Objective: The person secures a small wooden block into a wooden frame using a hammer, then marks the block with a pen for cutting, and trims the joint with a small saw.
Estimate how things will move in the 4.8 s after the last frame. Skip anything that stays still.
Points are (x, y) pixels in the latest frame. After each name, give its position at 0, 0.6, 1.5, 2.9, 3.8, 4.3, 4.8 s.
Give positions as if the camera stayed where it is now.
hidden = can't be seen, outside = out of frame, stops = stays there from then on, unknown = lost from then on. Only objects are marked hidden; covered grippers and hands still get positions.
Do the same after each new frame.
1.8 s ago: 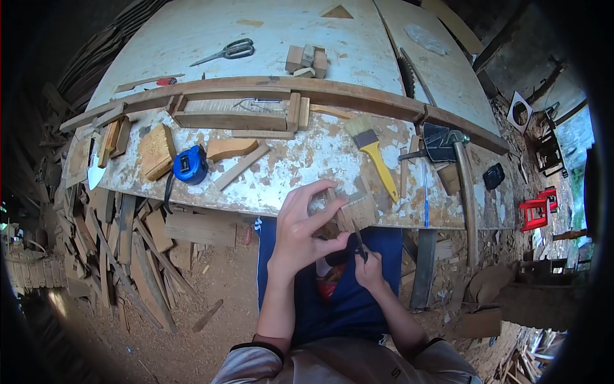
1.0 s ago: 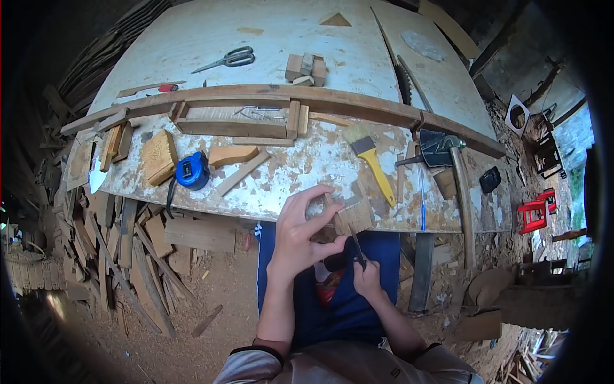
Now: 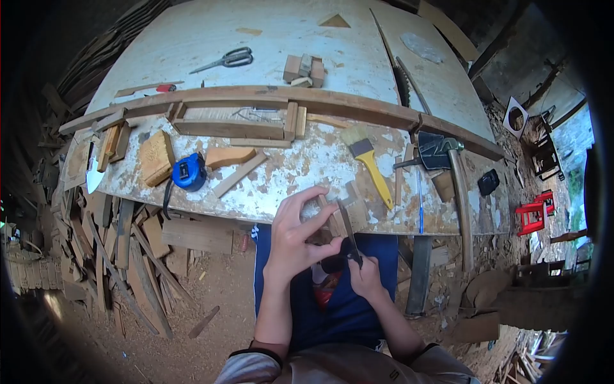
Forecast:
small black-handled saw: (350, 235) (354, 242) (355, 238) (330, 236) (342, 243) (340, 238) (346, 244)

